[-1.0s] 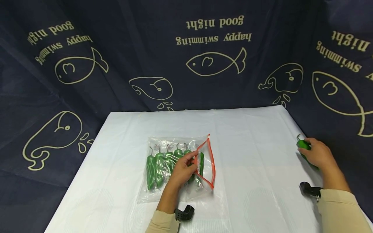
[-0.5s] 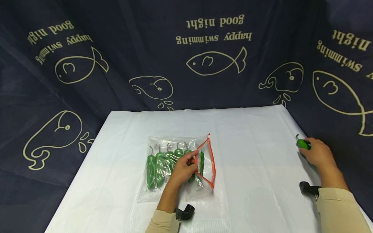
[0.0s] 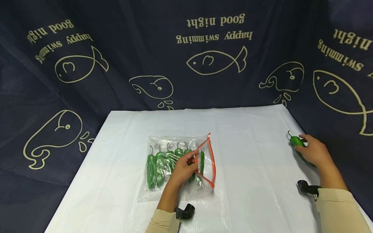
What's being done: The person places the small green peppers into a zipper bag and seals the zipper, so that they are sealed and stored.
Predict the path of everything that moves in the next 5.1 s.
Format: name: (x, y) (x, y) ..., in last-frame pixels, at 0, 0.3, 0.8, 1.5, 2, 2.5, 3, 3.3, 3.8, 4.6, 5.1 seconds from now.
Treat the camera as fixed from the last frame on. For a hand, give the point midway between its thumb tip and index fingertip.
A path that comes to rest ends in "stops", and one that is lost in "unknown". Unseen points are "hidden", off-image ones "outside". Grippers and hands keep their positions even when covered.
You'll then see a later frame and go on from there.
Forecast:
small green pepper: (301, 150) (294, 149) (283, 144) (252, 146) (227, 149) (214, 155) (209, 162) (207, 164) stops
left hand: (198, 159) (198, 159) (198, 159) (198, 159) (198, 159) (199, 159) (199, 159) (199, 159) (199, 159) (201, 158) (207, 163)
right hand: (302, 142) (295, 138) (285, 134) (254, 137) (230, 140) (217, 147) (212, 154) stops

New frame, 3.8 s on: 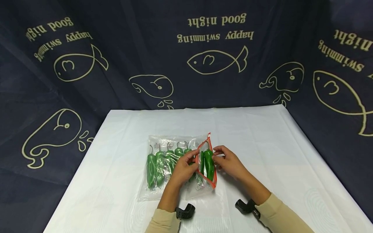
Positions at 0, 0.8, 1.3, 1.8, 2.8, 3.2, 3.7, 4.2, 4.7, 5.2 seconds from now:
left hand: (199, 159) (202, 158) (207, 162) (205, 163) (212, 175) (211, 169) (209, 137) stops
right hand: (213, 154) (210, 155) (212, 154) (213, 154) (215, 141) (210, 142) (210, 142) (210, 143) (211, 140) (212, 141)

